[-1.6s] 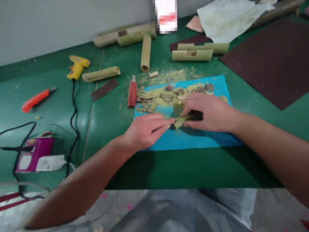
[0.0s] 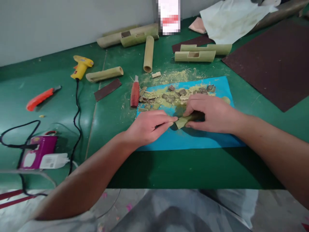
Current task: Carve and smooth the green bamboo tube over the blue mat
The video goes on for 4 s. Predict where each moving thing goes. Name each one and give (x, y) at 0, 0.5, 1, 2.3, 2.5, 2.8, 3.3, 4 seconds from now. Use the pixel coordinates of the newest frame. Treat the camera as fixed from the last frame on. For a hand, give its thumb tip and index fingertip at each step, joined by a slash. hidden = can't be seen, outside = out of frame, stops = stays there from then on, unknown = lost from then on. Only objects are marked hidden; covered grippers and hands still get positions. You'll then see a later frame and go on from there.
green bamboo tube: (197, 115) (193, 119) (191, 113) (190, 115) (190, 115) (191, 115) (193, 118) (194, 118)
small folded brown sandpaper piece: (174, 125) (161, 116) (164, 112) (163, 111) (163, 110) (161, 114) (161, 123) (162, 125)
left hand: (172, 122)/(178, 121) (167, 112)/(175, 109) (166, 109)/(174, 107) (168, 111)/(173, 109) (168, 110)/(173, 108) (168, 113)/(173, 113) (172, 120)/(175, 120) (171, 124)/(175, 126)
right hand: (187, 123)/(191, 119) (185, 120)/(184, 119) (184, 114)/(184, 112) (182, 117)/(184, 115) (183, 117)/(184, 115) (183, 118)/(184, 115) (184, 122)/(186, 120) (184, 124)/(186, 121)

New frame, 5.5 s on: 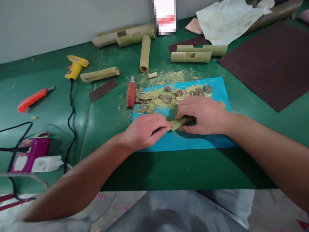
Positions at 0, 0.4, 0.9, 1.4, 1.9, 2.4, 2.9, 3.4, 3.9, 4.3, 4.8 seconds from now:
small folded brown sandpaper piece: (158, 130) (156, 124) (157, 113) (170, 115) (171, 112) (172, 114) (171, 118) (172, 117) (172, 117) (173, 119) (174, 124)
left hand: (168, 126)/(172, 127) (167, 124)/(171, 126) (165, 113)/(168, 110) (170, 115)/(175, 99) (166, 112)/(165, 114) (174, 118)/(170, 120) (173, 122)/(166, 126) (170, 119)/(168, 123) (169, 119)/(168, 124) (173, 119)/(170, 123) (176, 124)/(170, 123)
right hand: (181, 126)/(183, 123) (181, 126)/(184, 123) (180, 127)/(182, 122) (179, 117)/(175, 118) (181, 112)/(176, 110) (176, 118)/(172, 117) (174, 122)/(172, 123) (176, 119)/(175, 125) (175, 120)/(171, 126) (176, 121)/(182, 129) (178, 124)/(180, 132)

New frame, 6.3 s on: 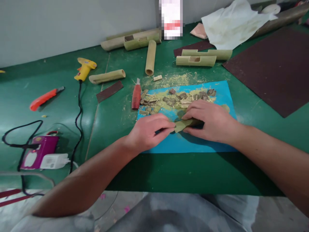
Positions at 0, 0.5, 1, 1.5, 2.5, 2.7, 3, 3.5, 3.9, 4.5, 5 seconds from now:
small folded brown sandpaper piece: (167, 130) (167, 134) (173, 129) (173, 128) (173, 125) (168, 130) (168, 128) (167, 130) (167, 131) (167, 126) (168, 128)

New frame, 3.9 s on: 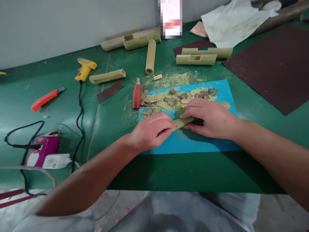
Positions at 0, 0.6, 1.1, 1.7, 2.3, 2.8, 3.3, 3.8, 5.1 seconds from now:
small folded brown sandpaper piece: (168, 130) (168, 125) (169, 127) (168, 127) (174, 125) (168, 125) (170, 127) (174, 126) (168, 130)

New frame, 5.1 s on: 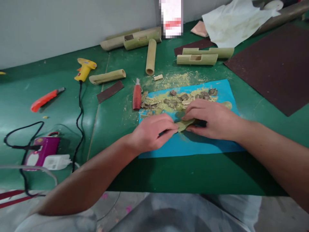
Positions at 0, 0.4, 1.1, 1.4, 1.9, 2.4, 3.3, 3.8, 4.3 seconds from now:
small folded brown sandpaper piece: (168, 131) (176, 125) (175, 124) (174, 127) (170, 129) (169, 131) (173, 129) (174, 129) (176, 126)

